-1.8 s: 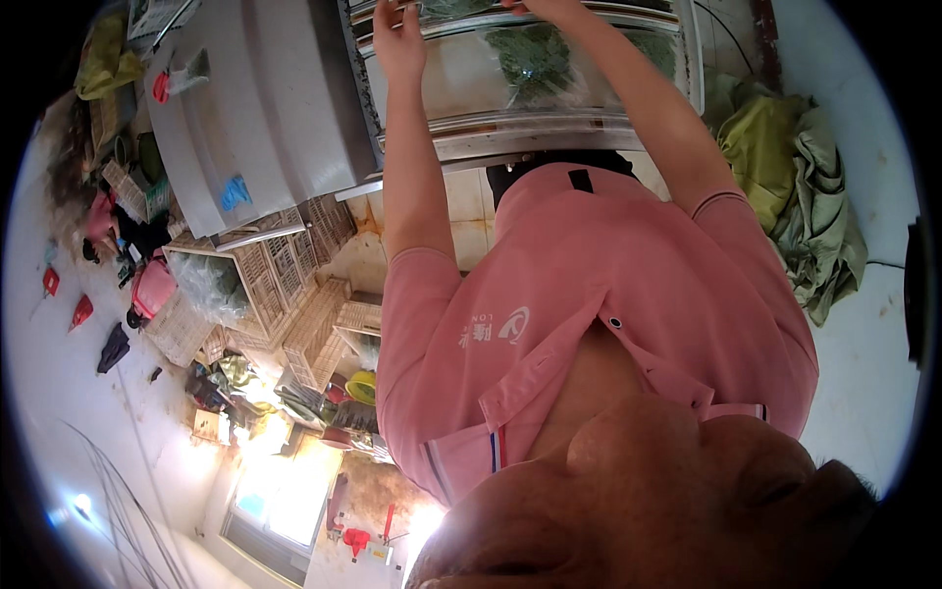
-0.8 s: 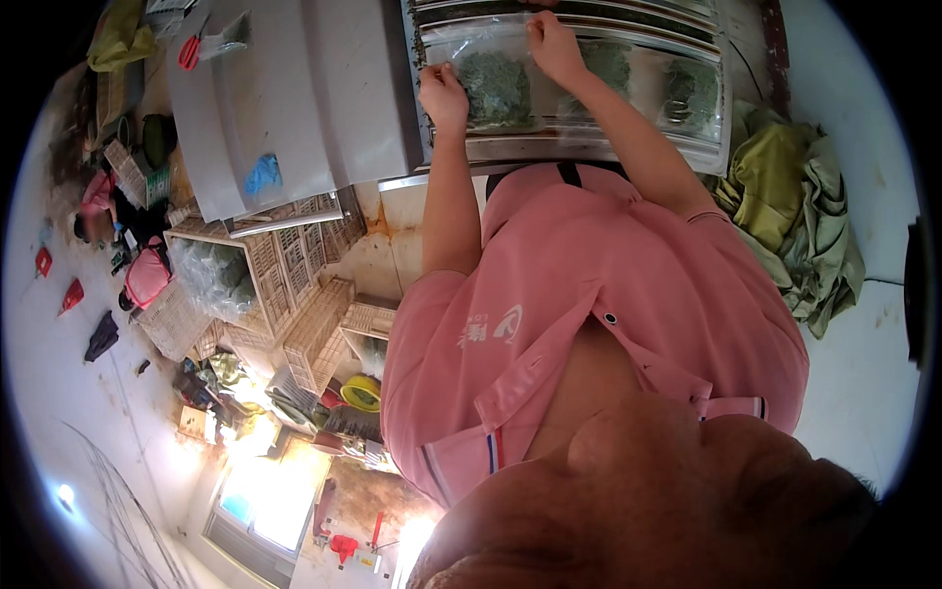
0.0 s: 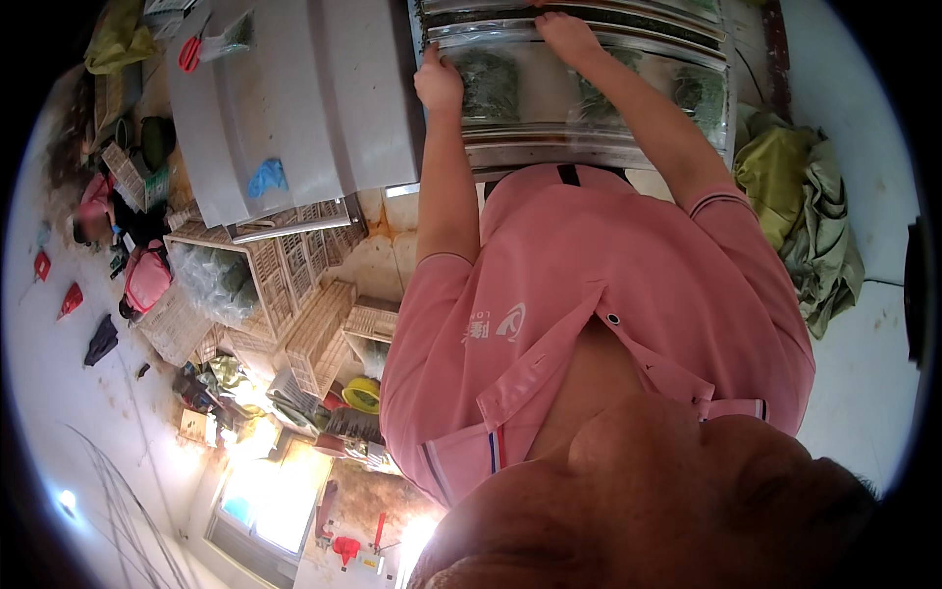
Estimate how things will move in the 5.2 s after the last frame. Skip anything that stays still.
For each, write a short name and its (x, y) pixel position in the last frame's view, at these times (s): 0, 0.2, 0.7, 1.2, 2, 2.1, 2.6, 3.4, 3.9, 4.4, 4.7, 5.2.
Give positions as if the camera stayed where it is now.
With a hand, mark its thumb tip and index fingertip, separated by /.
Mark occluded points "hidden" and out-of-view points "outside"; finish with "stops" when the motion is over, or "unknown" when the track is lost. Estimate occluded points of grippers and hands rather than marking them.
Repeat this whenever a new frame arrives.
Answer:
steel vacuum sealer lid: (290, 100) (290, 100) (290, 100) (290, 100) (290, 100) (290, 100) (290, 100) (290, 100) (290, 100) (297, 73) (298, 72) (428, 59)
left hand: (444, 58)/(434, 44) (446, 52)/(433, 45) (541, 72)/(506, 34) (545, 84)/(515, 42) (540, 100)/(500, 65) (547, 114)/(511, 85) (575, 139)/(543, 113) (282, 243)/(261, 229) (295, 240)/(271, 223) (266, 223)/(255, 223) (254, 242)/(245, 248) (350, 245)/(334, 260)
right hand: (552, 32)/(544, 24) (551, 34)/(544, 26) (571, 72)/(581, 31) (567, 74)/(575, 31) (668, 89)/(689, 54) (665, 92)/(688, 55) (659, 82)/(685, 44) (672, 131)/(719, 144) (615, 225)/(612, 226) (586, 181)/(594, 181) (584, 174)/(596, 165) (452, 295)/(450, 271)

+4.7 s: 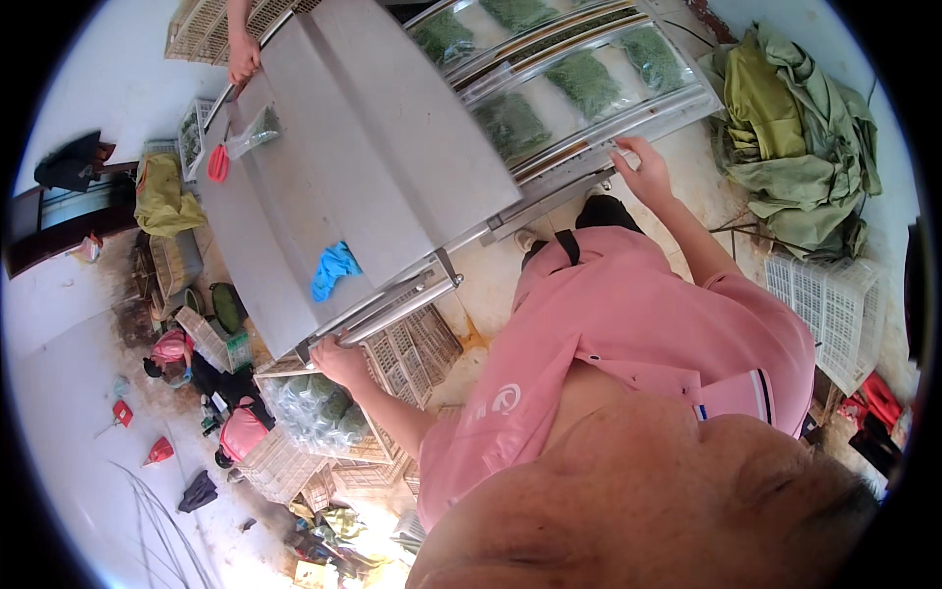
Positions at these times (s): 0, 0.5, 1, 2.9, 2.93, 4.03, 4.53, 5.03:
steel vacuum sealer lid: (353, 169) (457, 101) (553, 74) (445, 76) stops
vacuum-sealed green pack: hidden hidden (340, 251) (287, 270) (283, 273) (274, 293) (266, 307) hidden
vacuum-sealed green pack: hidden hidden (426, 201) (412, 202) (413, 202) (331, 247) (280, 277) hidden
left hand: (347, 332)/(338, 340) (441, 264)/(429, 280) (617, 192)/(598, 188) (341, 240)/(311, 241) (340, 245)/(310, 247) (331, 269)/(299, 268) (306, 280)/(304, 280) (306, 324)/(314, 325)
right hand: (614, 156)/(619, 144) (549, 263)/(537, 231) (663, 161)/(668, 152) (424, 199)/(446, 177) (424, 199)/(444, 178) (348, 238)/(361, 219) (292, 262)/(299, 238) (284, 310)/(281, 298)

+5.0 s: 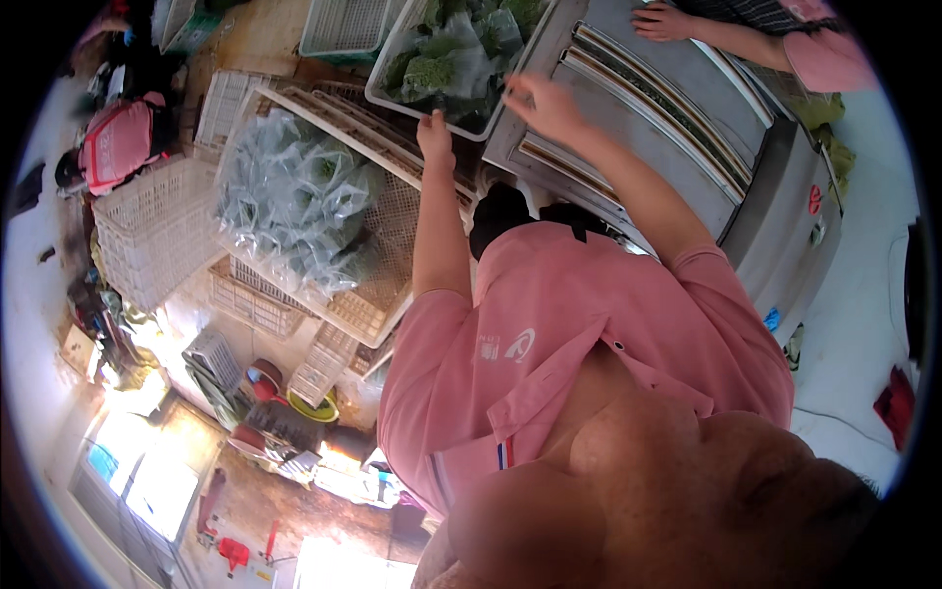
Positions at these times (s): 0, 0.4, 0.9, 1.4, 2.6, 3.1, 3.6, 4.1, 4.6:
clear bag of green peppercorns: hidden hidden hidden (337, 195) (358, 217) (551, 174) (612, 223) (733, 181) (734, 169)
clear bag of green peppercorns: hidden hidden hidden hidden hidden hidden (355, 230) (372, 231) (650, 132)
left hand: (438, 109)/(428, 112) (467, 179)/(470, 179) (496, 257)/(494, 256) (363, 265)/(317, 279) (350, 248)/(328, 242) (354, 251)/(317, 253) (347, 239)/(344, 247) (381, 260)/(375, 280) (683, 113)/(668, 101)
right hand: (511, 98)/(518, 81) (600, 212)/(605, 212) (594, 196)/(597, 182) (391, 202)/(359, 184) (395, 196)/(389, 190) (609, 187)/(609, 177) (660, 236)/(667, 234) (747, 181)/(751, 183) (731, 149)/(750, 128)

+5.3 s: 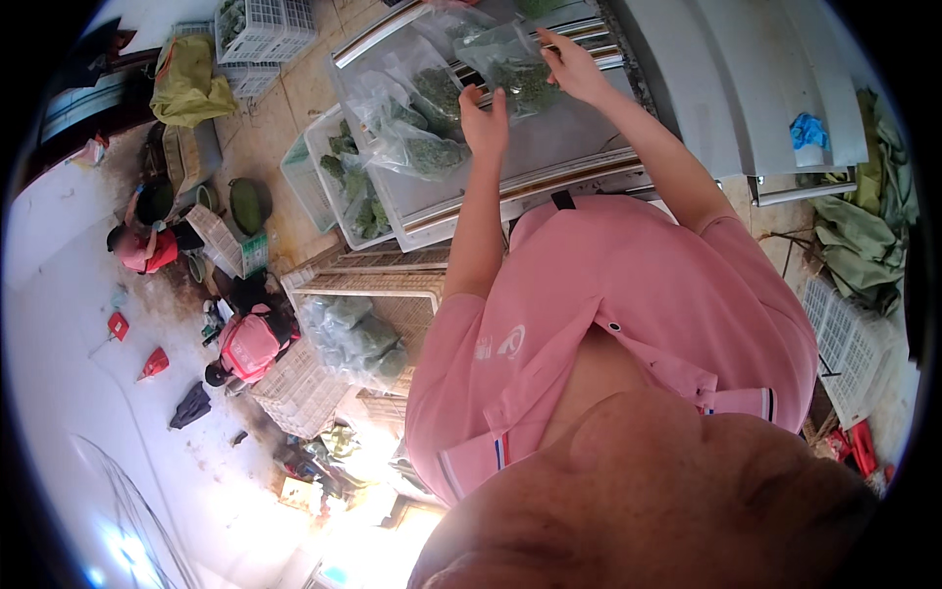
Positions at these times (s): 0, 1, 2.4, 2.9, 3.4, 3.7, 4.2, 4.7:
clear bag of green peppercorns: (514, 74) (559, 101) (580, 110) (583, 112) (591, 113) (598, 114) (608, 113) (599, 112)
left hand: (496, 96)/(475, 90) (538, 137)/(532, 127) (573, 176)/(556, 133) (564, 154)/(556, 135) (579, 155)/(574, 142) (584, 146)/(559, 125) (607, 131)/(575, 105) (518, 160)/(506, 151)
right hand: (541, 56)/(537, 49) (611, 110)/(609, 114) (658, 173)/(645, 161) (629, 163)/(628, 172) (647, 162)/(643, 168) (646, 169)/(641, 175) (654, 169)/(648, 177) (517, 132)/(521, 137)

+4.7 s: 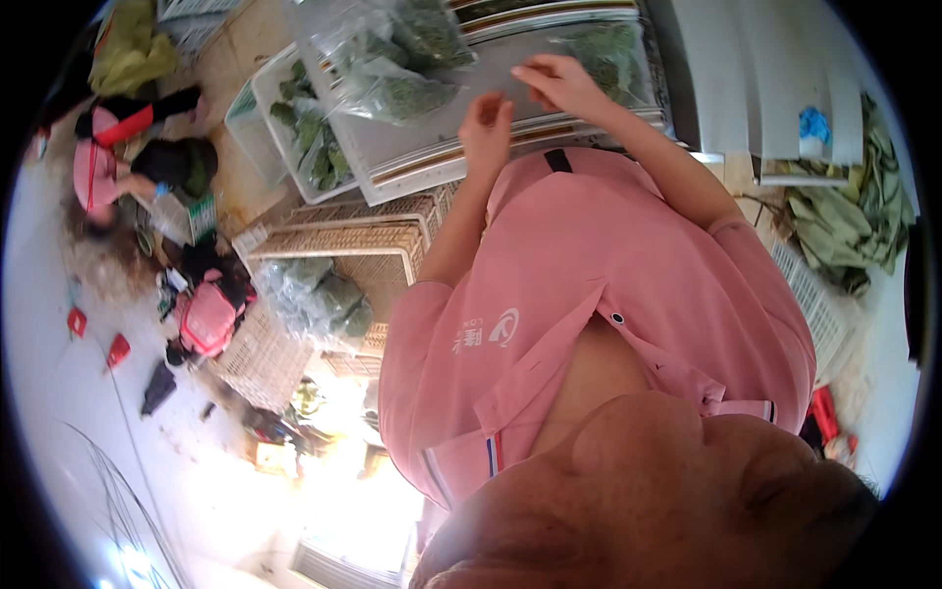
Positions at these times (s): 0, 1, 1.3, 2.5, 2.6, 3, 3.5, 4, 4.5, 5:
clear bag of green peppercorns: (403, 97) (468, 89) (487, 63) (489, 72) (489, 73) (487, 83) (479, 86) stops
clear bag of green peppercorns: (361, 53) (361, 53) (361, 53) (361, 53) (361, 53) (361, 53) (361, 53) (380, 71) (379, 106) (384, 129)
left hand: (510, 106)/(494, 95) (451, 132)/(446, 113) (467, 100)/(457, 87) (470, 114)/(461, 92) (468, 112)/(462, 91) (456, 120)/(458, 104) (398, 113)/(393, 106) (352, 49)/(349, 39) (355, 119)/(356, 112) (356, 151)/(369, 141)
right hand: (517, 76)/(518, 81) (539, 87)/(531, 89) (543, 90)/(548, 84) (552, 128)/(537, 119) (555, 126)/(542, 115) (553, 133)/(549, 128) (511, 129)/(506, 118) (389, 56)/(373, 16) (450, 65)/(455, 73) (424, 123)/(423, 126)

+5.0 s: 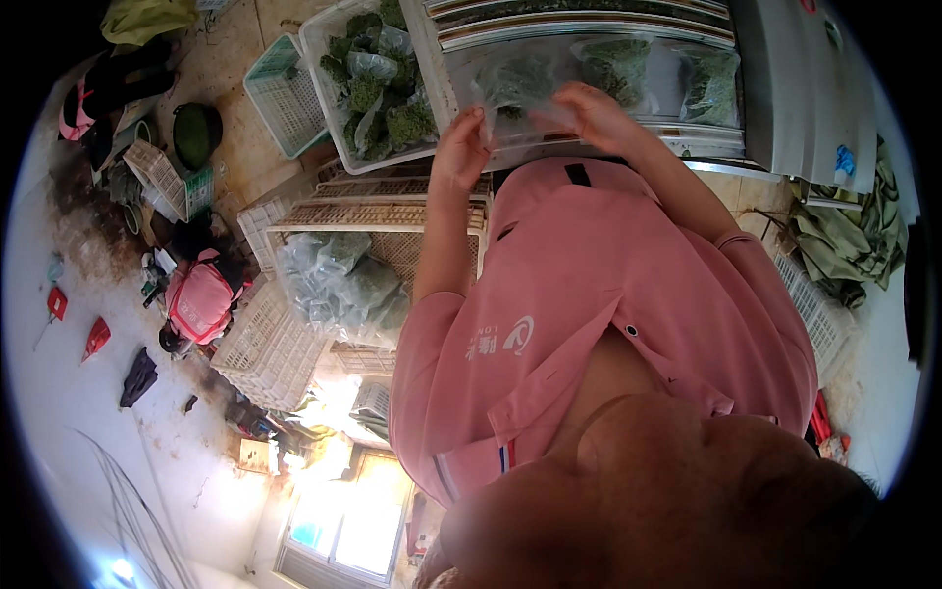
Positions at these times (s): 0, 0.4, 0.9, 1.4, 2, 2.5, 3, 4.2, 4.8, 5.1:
steel vacuum sealer lid: (807, 96) (807, 96) (807, 96) (807, 96) (807, 96) (807, 96) (807, 96) (807, 96) (815, 123) (819, 107)
clear bag of green peppercorns: (515, 88) (488, 51) (500, 66) (506, 70) (516, 75) stops
left hand: (467, 108)/(476, 101) (465, 91)/(461, 72) (472, 117)/(472, 90) (472, 125)/(477, 99) (542, 61)/(527, 34) (552, 70)/(529, 30) (493, 72)/(473, 51) (700, 149)/(696, 143) (610, 154)/(595, 156) (603, 139)/(593, 147)
right hand: (556, 95)/(549, 98) (546, 78)/(554, 75) (562, 103)/(566, 100) (562, 103)/(566, 100) (572, 59)/(584, 19) (551, 53)/(565, 7) (673, 62)/(699, 30) (844, 192)/(843, 188) (824, 181)/(827, 178) (822, 174)/(827, 178)

